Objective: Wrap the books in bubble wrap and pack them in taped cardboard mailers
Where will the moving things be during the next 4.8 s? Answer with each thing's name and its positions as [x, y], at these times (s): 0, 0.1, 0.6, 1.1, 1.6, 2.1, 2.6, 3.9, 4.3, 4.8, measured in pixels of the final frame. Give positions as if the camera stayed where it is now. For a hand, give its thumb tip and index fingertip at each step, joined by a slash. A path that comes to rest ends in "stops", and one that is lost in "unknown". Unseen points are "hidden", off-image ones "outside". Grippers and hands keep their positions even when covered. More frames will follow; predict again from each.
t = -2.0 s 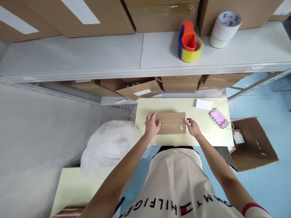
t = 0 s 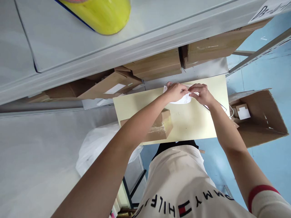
white shipping label: [180, 99] [180, 99] [177, 97] [176, 103] [173, 114] [135, 166] [113, 191] [111, 169] [109, 168] [112, 144]
label backing paper: hidden hidden hidden hidden hidden hidden hidden hidden [96, 156] [76, 134]
right hand: [187, 94]/[188, 95] [187, 94]/[188, 95] [189, 93]/[190, 95] [196, 88]/[196, 82] [182, 109]/[187, 96] [138, 167]/[134, 163] [124, 180]/[121, 177] [128, 174]/[138, 164] [115, 170]/[133, 159] [120, 165]/[137, 155]

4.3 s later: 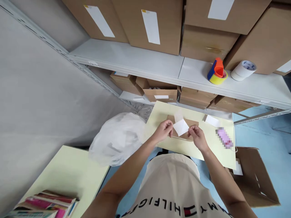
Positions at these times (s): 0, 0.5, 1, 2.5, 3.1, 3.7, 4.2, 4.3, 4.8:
white shipping label: [181, 127] [186, 119] [183, 125] [182, 134] [180, 133] [181, 132] [181, 130] stops
label backing paper: [178, 118] [155, 107] hidden hidden hidden hidden hidden hidden hidden
left hand: [176, 125]/[172, 128] [145, 106]/[143, 107] [142, 93]/[138, 87] [173, 129]/[173, 128] [173, 127]/[171, 123] [172, 129]/[172, 125] [176, 135]/[179, 124] [175, 138]/[180, 126] [173, 134]/[178, 125]
right hand: [189, 127]/[189, 132] [190, 127]/[191, 131] [181, 128]/[182, 131] [189, 132]/[188, 133] [189, 132]/[188, 133] [188, 135]/[188, 133] [183, 137]/[186, 127] [180, 140]/[182, 130] [184, 136]/[187, 127]

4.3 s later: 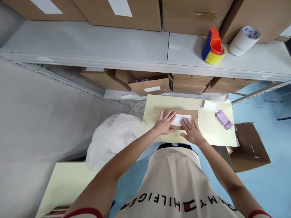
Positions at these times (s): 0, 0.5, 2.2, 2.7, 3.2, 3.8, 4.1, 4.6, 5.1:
small taped cardboard mailer: [180, 119] [180, 119] [229, 140] [249, 153] [237, 147] stops
white shipping label: [181, 120] [181, 118] [224, 140] [247, 153] [238, 147] stops
left hand: [176, 131]/[179, 118] [173, 128]/[176, 117] [244, 135]/[238, 124] [268, 155]/[265, 144] [229, 141]/[226, 134] [195, 139]/[193, 134] [168, 138]/[164, 132] [146, 180]/[140, 175] outside
right hand: [181, 133]/[182, 121] [185, 127]/[186, 117] [268, 161]/[264, 156] [271, 175]/[277, 177] [248, 154]/[246, 148] [218, 125]/[221, 121] [185, 123]/[183, 116] [152, 158]/[149, 155] [106, 208]/[103, 206]

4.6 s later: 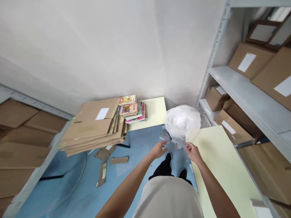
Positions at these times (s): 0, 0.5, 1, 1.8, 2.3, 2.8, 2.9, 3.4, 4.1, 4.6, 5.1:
colorful cartoon book: [128, 100] [128, 100] [129, 103] [139, 107] [178, 136] [208, 158] [211, 159] [219, 152] [224, 155] [227, 154] [228, 154]
left hand: [169, 148]/[169, 142] [136, 127]/[135, 124] [117, 104]/[118, 104] [122, 105]/[127, 108] [168, 132]/[169, 134] [201, 155]/[200, 155] [204, 155]/[203, 154] [211, 143]/[208, 144] [217, 147]/[215, 148] [219, 145]/[216, 145] [220, 145]/[218, 147]
right hand: [185, 147]/[184, 144] [153, 128]/[153, 126] [128, 109]/[133, 103] [140, 104]/[144, 104] [186, 131]/[190, 132] [223, 161]/[225, 159] [225, 163]/[228, 161] [234, 157]/[237, 157] [243, 159]/[240, 157] [246, 156]/[245, 155] [249, 160]/[247, 159]

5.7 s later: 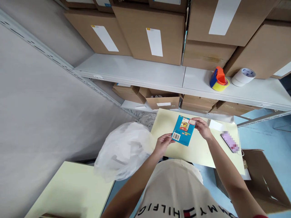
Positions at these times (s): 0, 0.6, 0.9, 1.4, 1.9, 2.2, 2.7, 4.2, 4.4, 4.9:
colorful cartoon book: [183, 130] [184, 128] [183, 128] [181, 125] [172, 124] [165, 121] [163, 119] stops
orange and blue tape dispenser: [219, 80] [219, 80] [219, 80] [219, 80] [219, 80] [219, 80] hidden [214, 131] [211, 140] [211, 141]
left hand: [172, 137]/[172, 134] [172, 133]/[173, 132] [174, 133]/[174, 133] [173, 133]/[173, 128] [166, 130]/[166, 125] [159, 126]/[161, 122] [158, 125]/[159, 122] [212, 138]/[211, 132] [211, 146]/[209, 140] [211, 149]/[209, 142]
right hand: [195, 121]/[192, 120] [187, 121]/[187, 120] [186, 118]/[186, 116] [187, 130]/[188, 126] [178, 126]/[179, 125] [169, 122]/[170, 122] [168, 122]/[169, 120] [219, 141]/[221, 135] [216, 148]/[217, 143] [215, 149]/[217, 144]

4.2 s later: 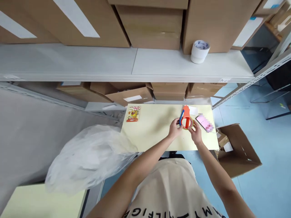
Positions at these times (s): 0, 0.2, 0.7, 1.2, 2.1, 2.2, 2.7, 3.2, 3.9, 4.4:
orange and blue tape dispenser: [186, 118] [186, 127] [187, 128] stops
white bubble wrap sheet: hidden hidden hidden hidden [98, 162] [97, 163] [90, 159] [66, 157] [114, 141] [144, 141]
left hand: [182, 125]/[181, 119] [184, 133]/[183, 128] [186, 136]/[184, 129] [173, 144]/[172, 137] [93, 166]/[90, 161] [91, 165]/[89, 160] [90, 162]/[84, 157] [73, 162]/[65, 145] [90, 139]/[95, 132] [129, 128]/[135, 127]
right hand: [188, 127]/[192, 120] [188, 134]/[192, 128] [189, 135]/[193, 129] [183, 135]/[187, 126] [99, 164]/[94, 161] [96, 166]/[91, 164] [85, 175]/[86, 172] [63, 170]/[63, 157] [131, 127]/[138, 126] [165, 140]/[168, 140]

